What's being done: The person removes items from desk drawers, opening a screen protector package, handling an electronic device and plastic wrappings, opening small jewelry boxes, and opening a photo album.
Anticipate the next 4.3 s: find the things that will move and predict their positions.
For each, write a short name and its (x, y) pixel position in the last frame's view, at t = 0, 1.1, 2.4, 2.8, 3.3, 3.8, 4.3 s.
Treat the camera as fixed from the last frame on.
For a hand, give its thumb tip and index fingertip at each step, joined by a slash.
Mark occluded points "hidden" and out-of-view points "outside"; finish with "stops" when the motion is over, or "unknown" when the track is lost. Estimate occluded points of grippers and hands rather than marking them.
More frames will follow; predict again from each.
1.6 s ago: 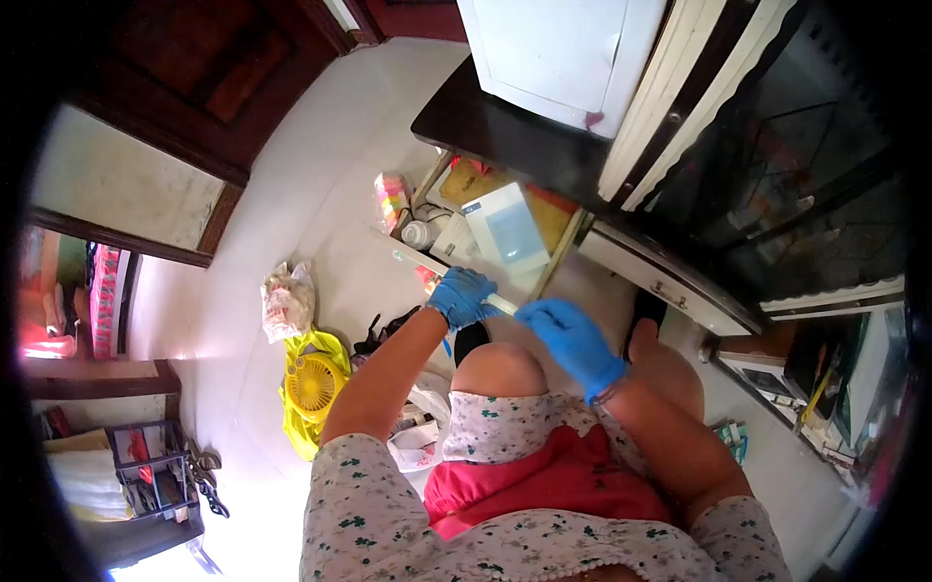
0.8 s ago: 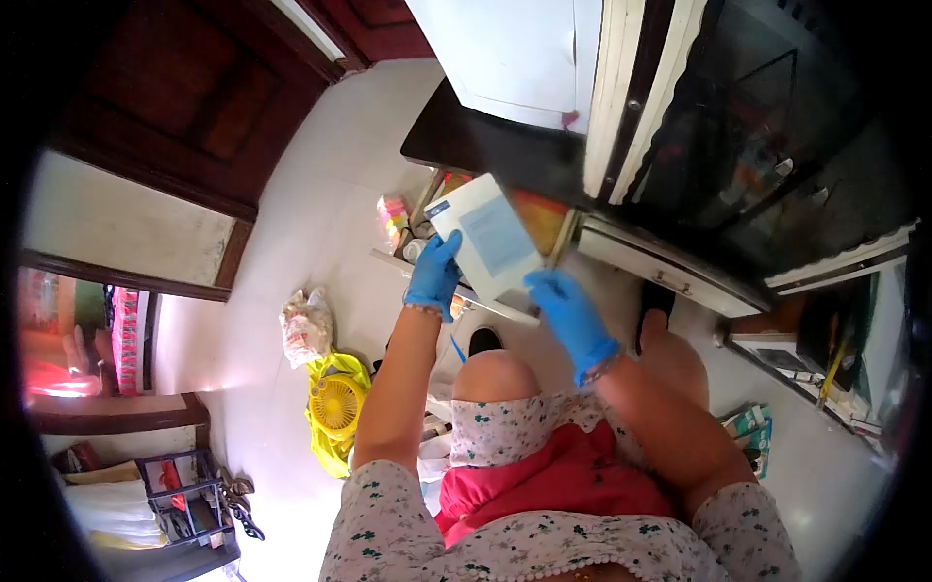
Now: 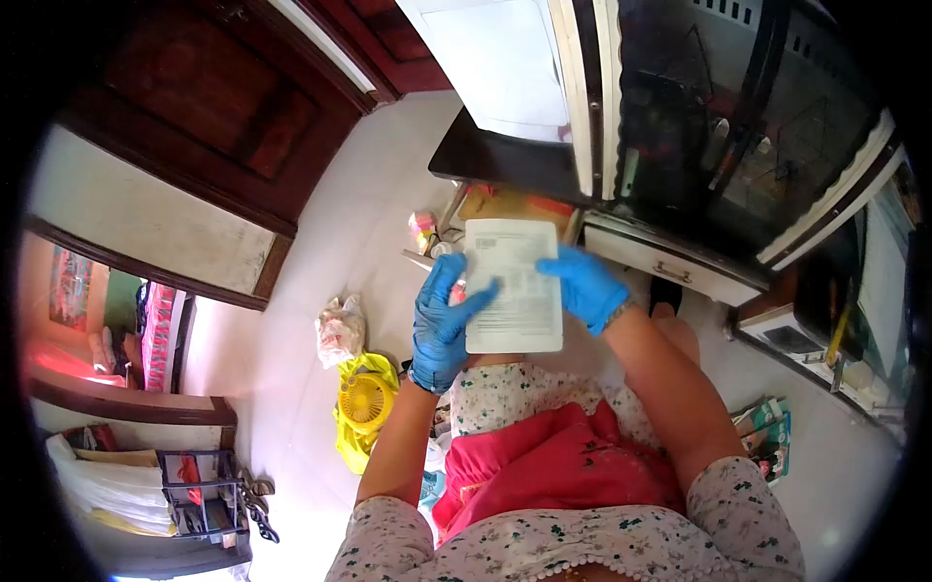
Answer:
white screen protector box sleeve: (488, 262) (488, 262) (488, 262) (509, 274) (501, 264) (487, 220) (512, 222)
right hand: (540, 264)/(523, 245) (585, 239)/(555, 228) (582, 232)/(566, 227) (566, 226)/(550, 227) (564, 235)/(548, 235) (556, 236)/(542, 243) (540, 225)/(523, 221)

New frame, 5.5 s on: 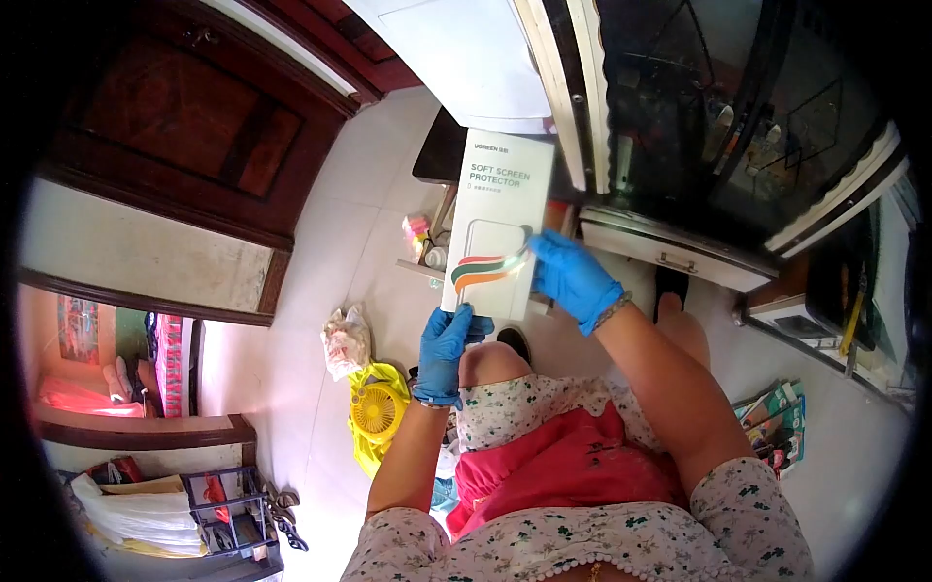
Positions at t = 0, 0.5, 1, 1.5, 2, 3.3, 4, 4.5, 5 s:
white screen protector box sleeve: (497, 226) (548, 238) (562, 242) (562, 240) (565, 237) (557, 259) (515, 234) (488, 370) (546, 416)
left hand: (464, 309)/(471, 307) (504, 329)/(501, 305) (534, 341)/(531, 317) (544, 326)/(537, 305) (540, 318)/(533, 300) (548, 322)/(539, 260) (489, 317)/(480, 278) (431, 416)/(427, 391) (464, 455)/(471, 426)
right hand: (532, 237)/(517, 229) (589, 205)/(531, 206) (593, 192)/(530, 201) (605, 194)/(537, 197) (610, 196)/(544, 200) (585, 206)/(526, 218) (587, 205)/(541, 225) (537, 295)/(514, 284) (636, 376)/(622, 351)

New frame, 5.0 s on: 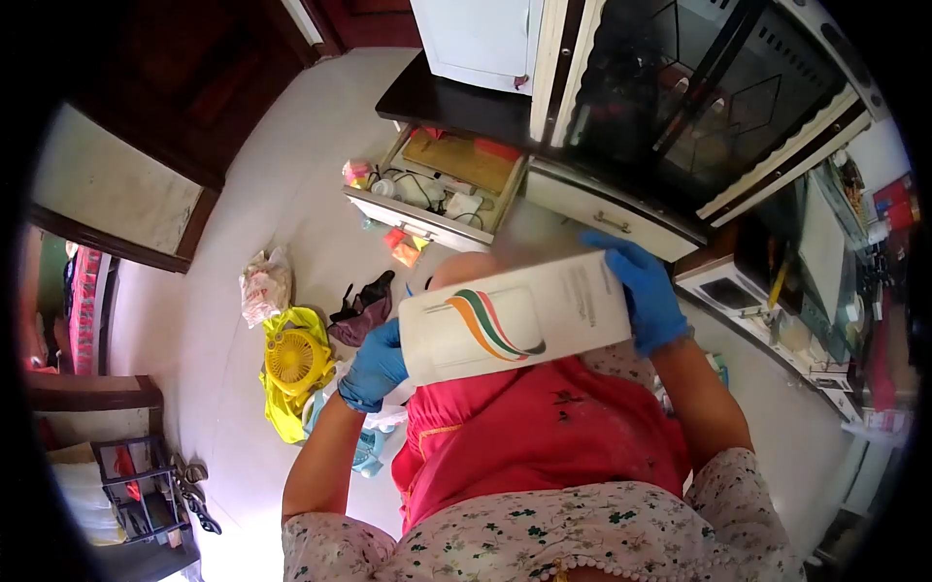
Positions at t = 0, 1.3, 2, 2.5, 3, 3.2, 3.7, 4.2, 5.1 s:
white screen protector box sleeve: (514, 316) (577, 326) (640, 313) (625, 316) (625, 317) (629, 318) (689, 294) (685, 281) (662, 271)
white plastic inner tray: hidden hidden (485, 318) (489, 312) (489, 317) (492, 319) (547, 319) (551, 322) (515, 326)
white semicircular scraper card: hidden hidden hidden hidden hidden hidden (573, 312) (573, 312) (502, 284)
white instruction leaflet: hidden hidden (493, 317) (495, 312) (498, 316) (501, 318) hidden hidden (522, 324)
left hand: (433, 351)/(437, 322) (473, 331)/(476, 300) (454, 315)/(461, 303) (435, 297)/(442, 286) (456, 303)/(458, 285) (459, 295)/(445, 267) (551, 322)/(547, 274) (546, 331)/(557, 278) (467, 293)/(476, 274)
right hand: (614, 256)/(596, 242) (660, 321)/(648, 318) (699, 313)/(701, 315) (715, 312)/(714, 310) (704, 324)/(691, 318) (704, 323)/(695, 314) (737, 319)/(730, 309) (740, 315)/(728, 302) (727, 302)/(714, 291)

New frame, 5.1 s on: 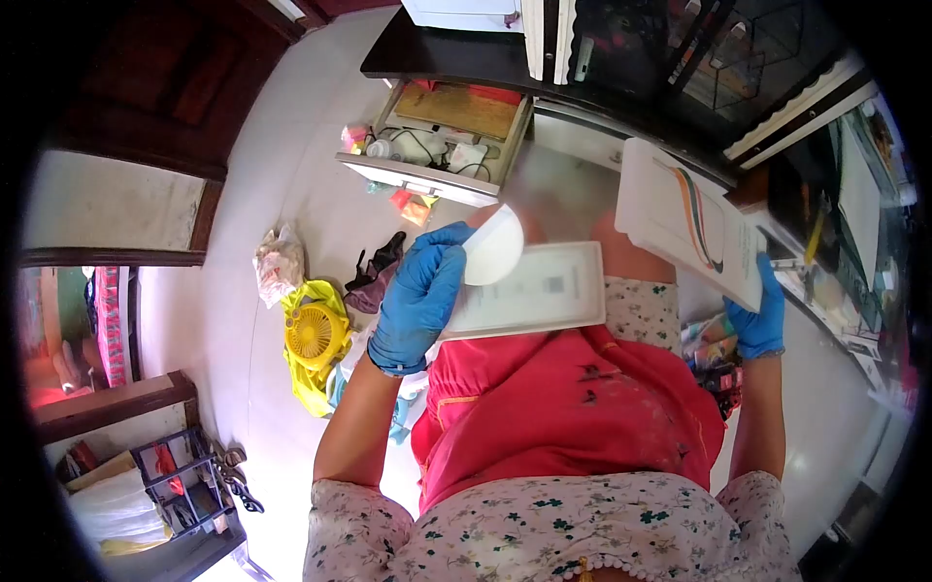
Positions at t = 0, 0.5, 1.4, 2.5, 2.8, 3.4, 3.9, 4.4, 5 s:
white screen protector box sleeve: (687, 223) (682, 225) (659, 224) (879, 236) (859, 207) stops
white plastic inner tray: (517, 291) (517, 291) (518, 291) (534, 282) (525, 283) (515, 229) (528, 220) (540, 223) (536, 226)
white semicircular scraper card: (494, 246) (467, 235) (497, 290) (509, 278) (491, 278) (477, 250) hidden hidden hidden
white instruction leaflet: (527, 288) (527, 288) (550, 285) (546, 281) (535, 277) (518, 214) (530, 207) (531, 203) (499, 188)
left hand: (454, 260)/(465, 236) (436, 250)/(452, 239) (463, 281)/(465, 275) (483, 293)/(476, 261) (472, 294)/(462, 249) (455, 258)/(458, 229) (530, 275)/(497, 204) (547, 263)/(506, 199) (481, 233)/(480, 197)
right hand: (762, 257)/(747, 244) (755, 255)/(741, 241) (749, 255)/(735, 244) (888, 301)/(876, 272) (850, 273)/(834, 242) (562, 257)/(538, 237) (571, 236)/(541, 215) stops

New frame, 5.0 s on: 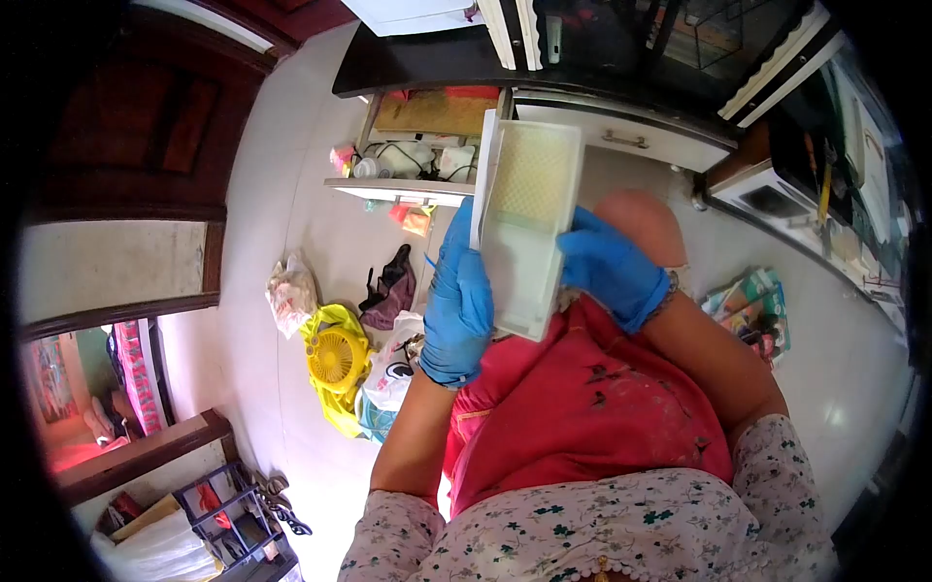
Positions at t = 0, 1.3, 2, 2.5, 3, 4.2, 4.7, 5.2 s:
white plastic inner tray: (527, 230) (523, 232) (525, 234) (528, 235) (538, 237) (538, 242) stops
white instruction leaflet: (482, 196) (462, 214) (463, 215) (499, 207) (512, 207) (508, 204) (523, 209) (513, 197)
left hand: (467, 250)/(462, 209) (439, 260)/(451, 240) (436, 254)/(458, 235) (511, 262)/(481, 216) (532, 273)/(488, 212) (505, 261)/(487, 210) (540, 277)/(497, 206) (505, 262)/(489, 209)

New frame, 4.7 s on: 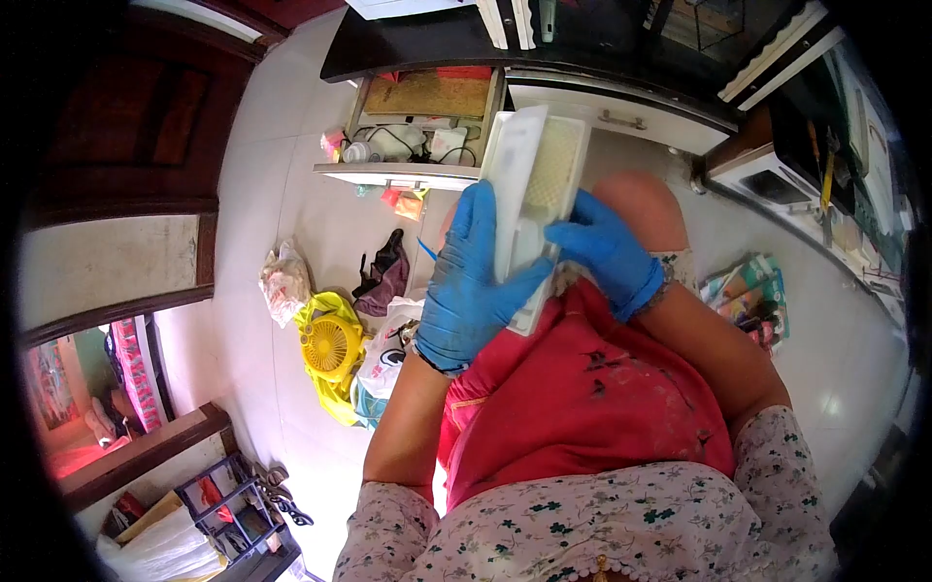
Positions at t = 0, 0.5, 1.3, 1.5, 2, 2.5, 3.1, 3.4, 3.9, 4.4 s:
white plastic inner tray: (539, 224) (537, 225) (528, 220) (524, 212) (516, 209) (524, 216) (520, 221) stops
white semicircular scraper card: hidden hidden hidden (492, 250) (480, 246) (491, 257) (488, 272) (496, 271) stops
white instruction leaflet: (515, 189) (505, 177) (522, 203) (526, 196) (517, 194) (524, 202) stops
left hand: (534, 260)/(488, 187) (497, 245)/(479, 190) (535, 261)/(481, 178) (459, 252)/(421, 190) (463, 272)/(452, 217) (473, 276)/(459, 225) (490, 244)/(486, 215) (491, 247)/(487, 215) (492, 246)/(486, 213) (489, 257)/(484, 216)
right hand: (551, 233)/(532, 197) (551, 230)/(531, 200) (556, 223)/(530, 202) (570, 213)/(536, 188) (566, 216)/(528, 192) (554, 214)/(532, 202) (546, 229)/(526, 204) (548, 226)/(527, 201) (552, 217)/(532, 195) (555, 215)/(529, 196)

